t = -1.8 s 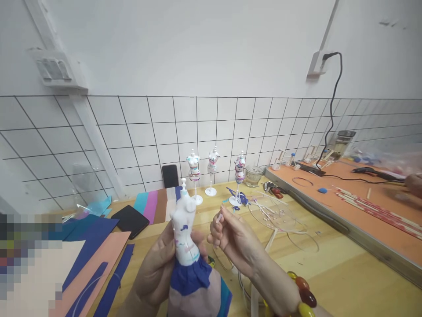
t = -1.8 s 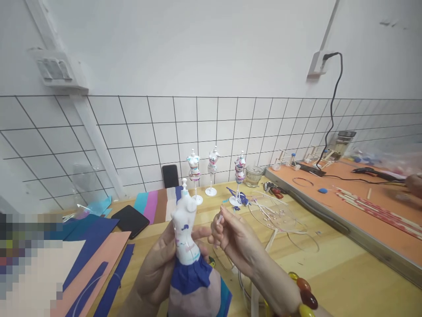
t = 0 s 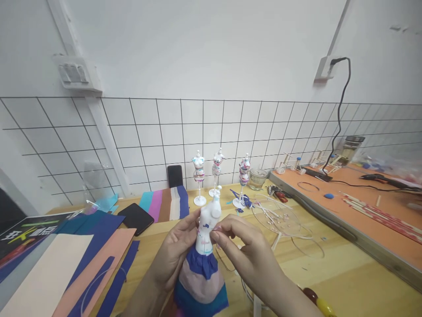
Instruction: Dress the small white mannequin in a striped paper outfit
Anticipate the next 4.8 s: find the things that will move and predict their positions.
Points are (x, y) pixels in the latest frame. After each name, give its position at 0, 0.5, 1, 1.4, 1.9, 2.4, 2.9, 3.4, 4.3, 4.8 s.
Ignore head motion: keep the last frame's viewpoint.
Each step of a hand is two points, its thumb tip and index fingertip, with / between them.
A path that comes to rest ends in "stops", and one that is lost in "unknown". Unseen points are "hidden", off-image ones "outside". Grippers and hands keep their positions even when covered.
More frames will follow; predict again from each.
small white mannequin with striped paper skirt: (202, 262) (208, 259) (207, 254) (198, 247) (195, 252) (193, 251) (202, 254) (206, 254) (191, 249) (192, 248)
left hand: (201, 228)/(203, 210) (212, 238)/(215, 211) (204, 229)/(208, 209) (199, 216)/(198, 203) (202, 220)/(202, 205) (200, 222)/(200, 205) (202, 227)/(203, 206) (202, 226)/(196, 195) (202, 224)/(198, 205) (202, 224)/(197, 203)
right hand: (214, 234)/(216, 243) (217, 231)/(218, 240) (219, 222)/(214, 233) (237, 207)/(237, 221) unknown

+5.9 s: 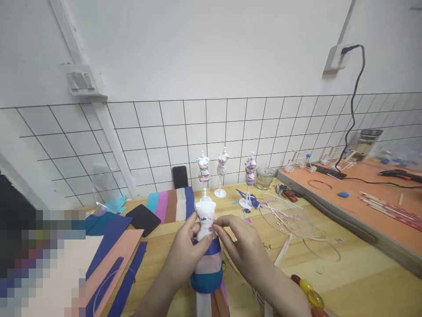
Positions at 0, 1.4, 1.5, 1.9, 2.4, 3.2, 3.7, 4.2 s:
small white mannequin with striped paper skirt: (207, 254) (219, 260) (216, 259) (210, 256) stops
left hand: (216, 232)/(209, 207) (210, 223)/(199, 206) (209, 224)/(204, 212) (207, 227)/(212, 217) (203, 227)/(212, 220) (201, 228)/(210, 219) stops
right hand: (217, 227)/(215, 227) (228, 210)/(223, 217) (228, 211)/(223, 215) (225, 219)/(221, 214) (222, 222)/(219, 216) (220, 219)/(217, 216) stops

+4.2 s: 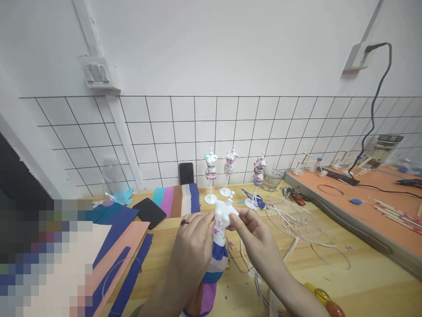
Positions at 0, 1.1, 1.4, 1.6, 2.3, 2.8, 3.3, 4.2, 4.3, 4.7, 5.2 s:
small white mannequin with striped paper skirt: (217, 252) (213, 254) (211, 253) (209, 248) (209, 262) (229, 270) (224, 247) (220, 248) (222, 248) (226, 254) (224, 252)
thin strip of tape with blue paper residue: hidden hidden hidden hidden (207, 218) (195, 210) (218, 238) (242, 276) (243, 276) (248, 280) (245, 276)
left hand: (211, 224)/(217, 216) (208, 218)/(219, 219) (207, 219)/(214, 225) (203, 218)/(210, 226) (204, 209)/(206, 222) (192, 205)/(193, 214) (209, 216)/(215, 221) (241, 254)/(241, 238) (242, 257)/(242, 240) (247, 262)/(246, 245) (244, 256)/(243, 237)
right hand: (231, 214)/(227, 213) (232, 214)/(229, 213) (228, 218)/(225, 214) (228, 217)/(225, 213) (234, 213)/(228, 210) (246, 211)/(237, 210) (243, 201)/(236, 200) (234, 224)/(229, 220) (236, 225)/(230, 222) (239, 218)/(236, 225) (239, 219)/(232, 218)

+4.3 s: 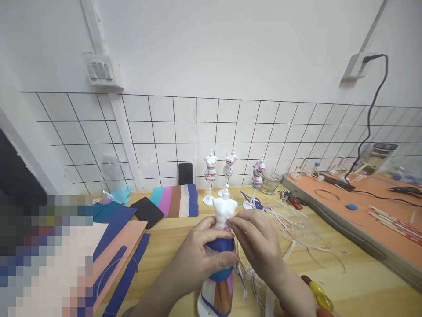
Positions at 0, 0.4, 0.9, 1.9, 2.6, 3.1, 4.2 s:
small white mannequin with striped paper skirt: (220, 249) (224, 255) (223, 252) (220, 249) (216, 243) (209, 241) (193, 227)
thin strip of tape with blue paper residue: (241, 277) (246, 281) (243, 277) (233, 255) (241, 216) (244, 203) hidden
left hand: (241, 258)/(240, 242) (245, 264)/(245, 246) (242, 257)/(241, 238) (231, 238)/(232, 234) (216, 219)/(224, 228) (212, 220)/(203, 225) (195, 207)/(183, 199)
right hand: (234, 226)/(229, 223) (238, 220)/(235, 226) (238, 220)/(231, 219) (241, 213)/(238, 223) (235, 222)/(233, 229) (246, 208)/(244, 213) (255, 244)/(254, 250)

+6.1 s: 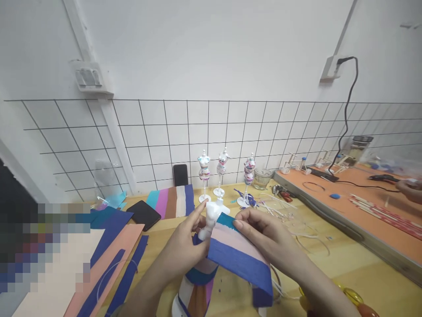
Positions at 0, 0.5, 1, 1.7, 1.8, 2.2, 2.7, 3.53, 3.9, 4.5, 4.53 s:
small white mannequin with striped paper skirt: (201, 260) (201, 264) (200, 263) (200, 264) (199, 264) (190, 249) (198, 261) (189, 244) (194, 243) (200, 266) (200, 267)
blue, pink and teal striped paper piece: (240, 252) (244, 252) (235, 250) (241, 253) (241, 253) (239, 238) (249, 229) (197, 290) (209, 286) (237, 248) (238, 245)
left hand: (214, 234)/(206, 198) (220, 240)/(212, 202) (206, 227)/(211, 205) (216, 225)/(214, 202) (215, 223)/(214, 202) (202, 212)/(200, 203) (205, 213)/(211, 215) (184, 233)/(201, 233) (194, 236)/(207, 238) unknown
right hand: (234, 221)/(235, 231) (231, 220)/(233, 229) (229, 223)/(231, 231) (230, 222)/(226, 230) (231, 222)/(228, 230) (239, 211)/(237, 220) (251, 210)/(252, 212) (218, 252)/(210, 251) (213, 269)/(219, 271) (235, 227)/(234, 234) (235, 224)/(234, 231)

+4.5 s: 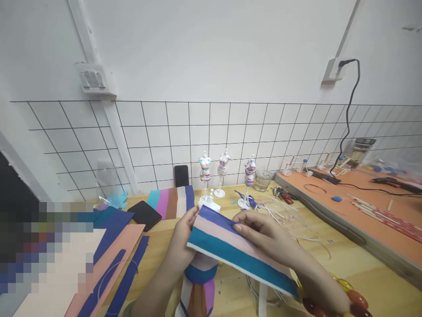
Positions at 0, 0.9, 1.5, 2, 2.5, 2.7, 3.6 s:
left hand: (215, 218)/(212, 204) (220, 233)/(215, 205) (219, 231)/(218, 207) (217, 230)/(218, 211) (217, 229)/(219, 210) (218, 229)/(218, 207) (218, 226)/(221, 215)

